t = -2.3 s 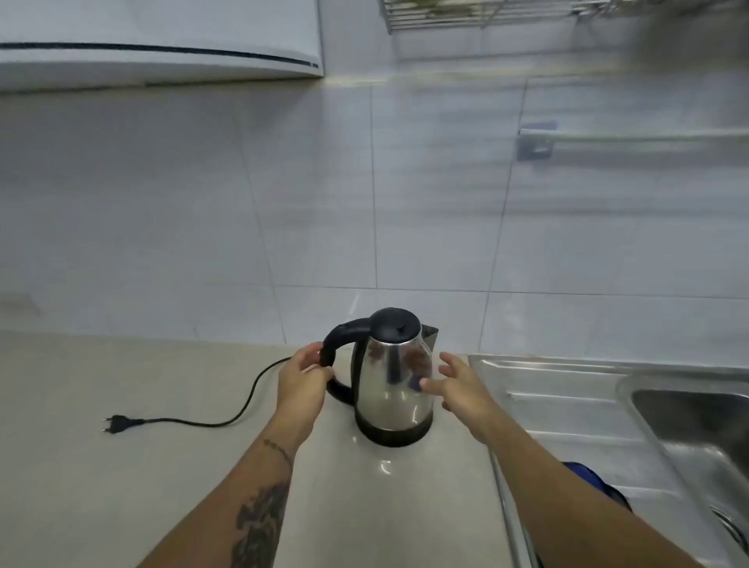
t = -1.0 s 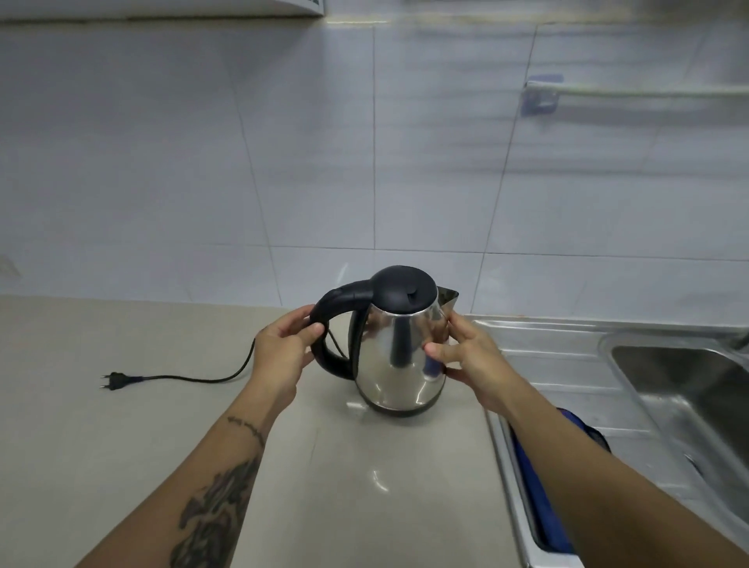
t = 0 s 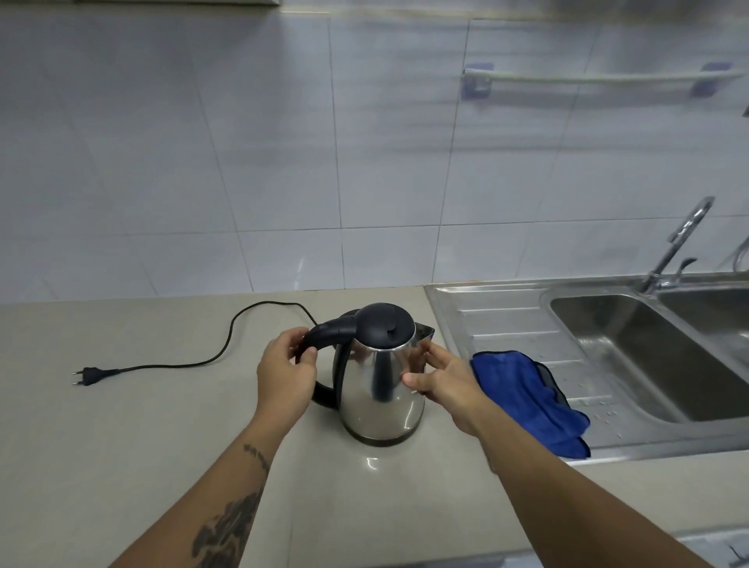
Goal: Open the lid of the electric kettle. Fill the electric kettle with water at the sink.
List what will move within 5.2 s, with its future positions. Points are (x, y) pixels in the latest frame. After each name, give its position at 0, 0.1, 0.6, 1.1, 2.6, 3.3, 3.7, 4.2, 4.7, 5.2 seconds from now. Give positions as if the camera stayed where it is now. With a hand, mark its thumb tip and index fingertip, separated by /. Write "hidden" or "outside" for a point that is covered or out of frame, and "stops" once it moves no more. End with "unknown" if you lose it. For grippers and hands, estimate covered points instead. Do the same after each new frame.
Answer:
stainless steel electric kettle: (382, 375) (382, 375) (389, 374) (394, 376) (379, 374) (372, 373) (366, 375) (368, 374) (371, 373) (472, 347)
left hand: (310, 350)/(313, 332) (329, 334)/(331, 317) (397, 324)/(387, 309) (395, 330)/(394, 321) (385, 348)/(385, 327) (319, 307)/(308, 281) (287, 339)/(274, 321) (299, 362)/(297, 337) (302, 359)/(300, 339) (399, 332)/(397, 312)
right hand: (400, 381)/(408, 342) (401, 379)/(411, 347) (397, 365)/(410, 339) (403, 368)/(417, 337) (392, 364)/(409, 335) (399, 369)/(409, 343) (397, 369)/(407, 342) (390, 380)/(406, 341) (395, 387)/(398, 351) (506, 355)/(505, 347)

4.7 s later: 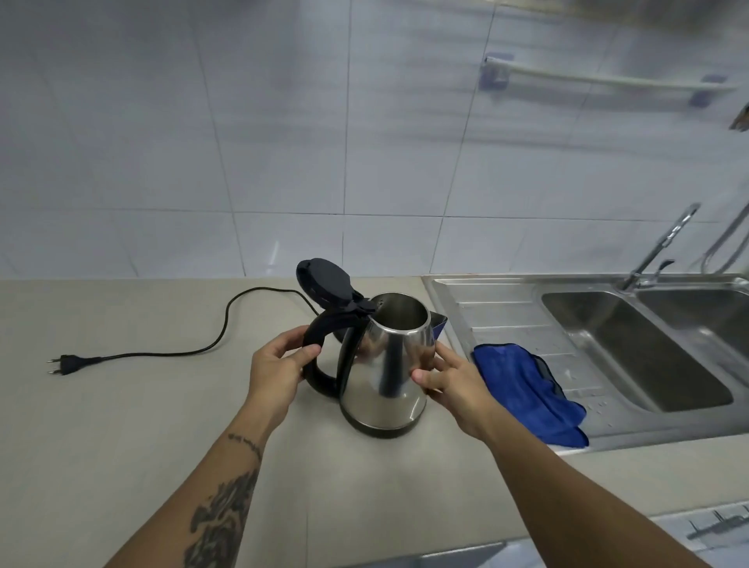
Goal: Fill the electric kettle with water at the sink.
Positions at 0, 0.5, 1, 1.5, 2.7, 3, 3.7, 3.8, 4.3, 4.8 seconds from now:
stainless steel electric kettle: (386, 365) (498, 342) (674, 334) (696, 324) (654, 301) (649, 302) (652, 299) (647, 298) (638, 299) (654, 301)
chrome faucet lever: (662, 268) (662, 268) (662, 268) (662, 268) (675, 264) (676, 269) (680, 274) stops
left hand: (317, 350)/(316, 330) (424, 326)/(422, 305) (599, 309)/(603, 290) (635, 308)/(648, 289) (619, 296)/(621, 277) (614, 297)/(612, 282) (611, 293)/(614, 277) (610, 292)/(612, 277) (601, 291)/(603, 278) (618, 290)/(623, 273)
right hand: (413, 380)/(414, 344) (528, 351)/(525, 342) (691, 341)/(701, 336) (714, 327)/(717, 322) (682, 269)/(675, 261) (682, 274)/(675, 269) (671, 287)/(650, 280) (660, 291)/(643, 285) (648, 292)/(635, 280) (666, 297)/(650, 282)

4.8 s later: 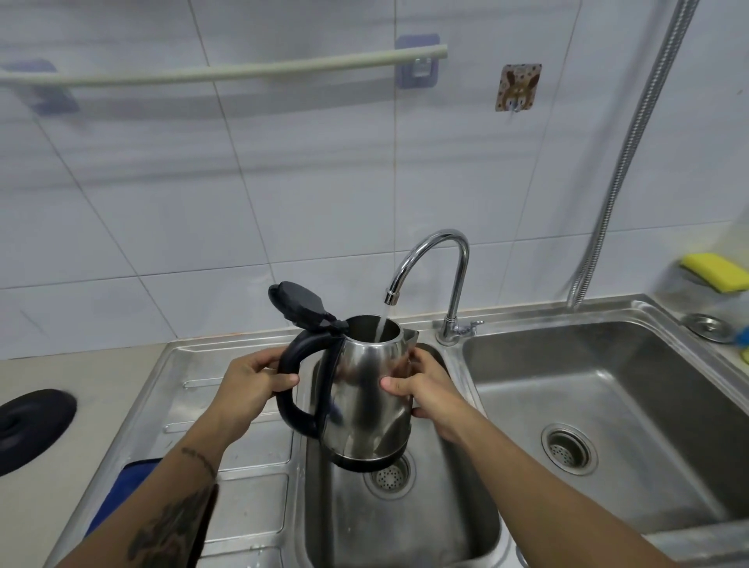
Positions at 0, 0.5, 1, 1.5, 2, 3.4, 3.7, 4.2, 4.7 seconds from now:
stainless steel electric kettle: (366, 391) (373, 401) (373, 393) (369, 385) (366, 388) (376, 376) stops
left hand: (296, 382)/(303, 354) (300, 391)/(307, 360) (302, 381)/(306, 354) (302, 366)/(310, 341) (296, 365)/(302, 346) (302, 360)/(303, 338) (302, 364)/(304, 344) (305, 360)/(306, 339) (311, 358)/(311, 338)
right hand: (382, 385)/(396, 351) (390, 392)/(401, 357) (388, 381)/(395, 348) (404, 366)/(393, 353) (405, 372)/(394, 359) (405, 381)/(409, 336) (398, 391)/(399, 344) stops

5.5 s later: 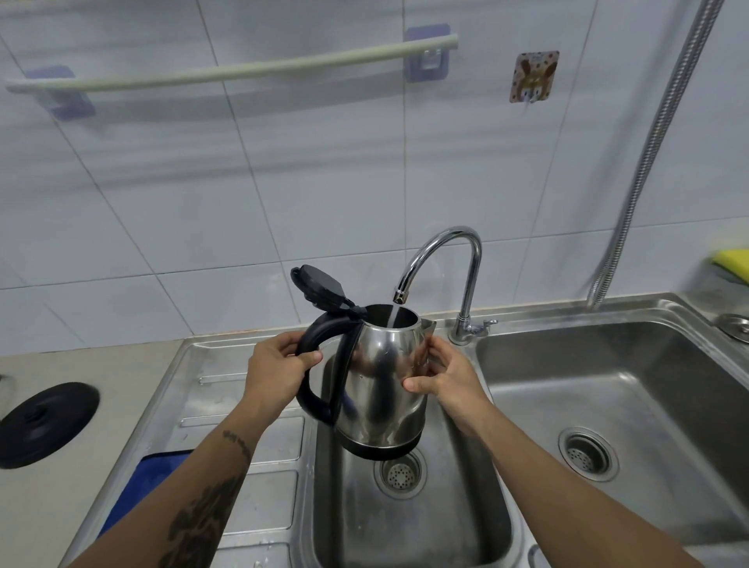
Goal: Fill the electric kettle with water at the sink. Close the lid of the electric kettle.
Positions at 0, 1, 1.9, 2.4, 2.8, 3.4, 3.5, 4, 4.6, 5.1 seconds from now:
stainless steel electric kettle: (380, 381) (382, 380) (390, 387) (387, 377) (385, 375) (385, 384) (384, 393) (353, 427) (144, 482) outside
chrome faucet lever: (488, 324) (488, 324) (488, 324) (490, 322) (488, 316) (490, 309) stops
left hand: (319, 357)/(318, 339) (323, 352)/(323, 335) (327, 367)/(334, 352) (325, 361)/(333, 344) (325, 359)/(332, 334) (326, 372)/(336, 344) (323, 378)/(332, 352) (269, 415)/(281, 386) (38, 468)/(39, 425) outside
right hand: (402, 393)/(410, 353) (405, 391)/(413, 355) (426, 385)/(429, 343) (490, 329)/(488, 321) (487, 307)/(490, 309) (482, 333)/(481, 326) (452, 368)/(449, 350) (382, 449)/(379, 381) (180, 500)/(210, 449) outside

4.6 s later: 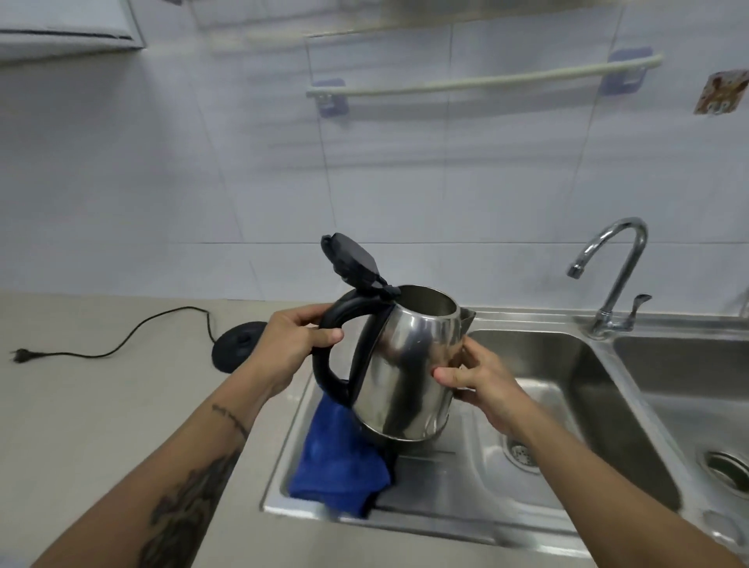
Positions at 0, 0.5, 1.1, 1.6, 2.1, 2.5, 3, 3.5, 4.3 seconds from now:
stainless steel electric kettle: (405, 365) (253, 389) (219, 395) (216, 389) (217, 383) (217, 382) (201, 384) (195, 382) (206, 383)
left hand: (341, 339)/(346, 310) (163, 365)/(174, 338) (125, 386)/(129, 359) (125, 383)/(125, 355) (131, 374)/(131, 348) (131, 375)/(135, 348) (99, 347)/(84, 293) (129, 329)/(140, 270) (169, 337)/(198, 317)
right hand: (434, 381)/(435, 359) (243, 403)/(257, 382) (194, 408)/(215, 376) (187, 411)/(214, 382) (190, 404)/(215, 375) (191, 406)/(217, 374) (194, 379)/(221, 344) (198, 364)/(222, 343) (207, 365)/(223, 348)

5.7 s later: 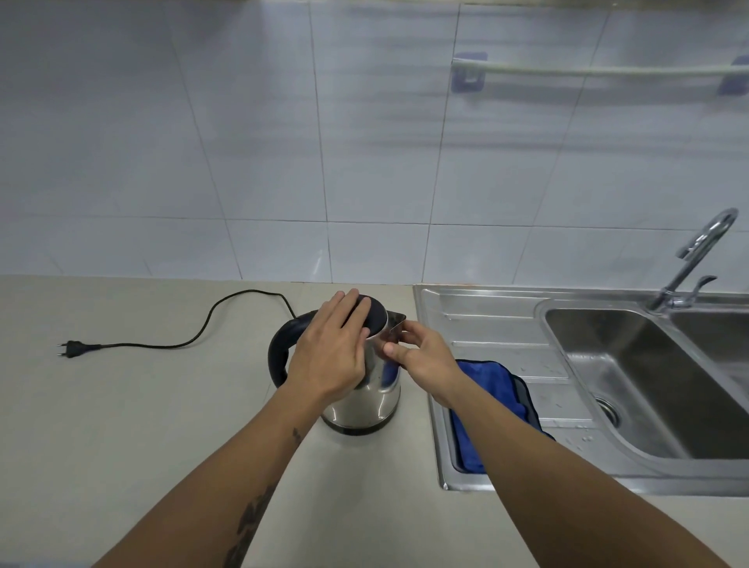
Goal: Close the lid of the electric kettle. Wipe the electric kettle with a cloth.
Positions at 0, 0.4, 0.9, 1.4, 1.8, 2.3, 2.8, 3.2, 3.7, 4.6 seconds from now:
stainless steel electric kettle: (358, 365) (351, 360) (351, 360) (351, 360) (351, 360) (351, 360) (349, 364) (354, 366) (343, 370) (312, 367)
blue cloth with black trim: (496, 408) (496, 408) (496, 408) (499, 412) (501, 413) (479, 406) (378, 367) (375, 374) (351, 338) (313, 354)
left hand: (361, 329)/(361, 304) (384, 363)/(393, 337) (453, 453)/(453, 419) (449, 457)/(451, 417) (443, 450)/(451, 417) (416, 414)/(435, 372) (295, 372)/(331, 322) (294, 357)/(344, 321) (272, 336)/(300, 287) (258, 344)/(283, 295)
right hand: (382, 348)/(384, 329) (407, 387)/(424, 352) (477, 436)/(483, 395) (452, 427)/(465, 383) (471, 428)/(470, 387) (475, 401)/(467, 364) (378, 394)/(382, 329) (379, 388)/(394, 326) (357, 346)/(365, 296) (290, 351)/(304, 302)

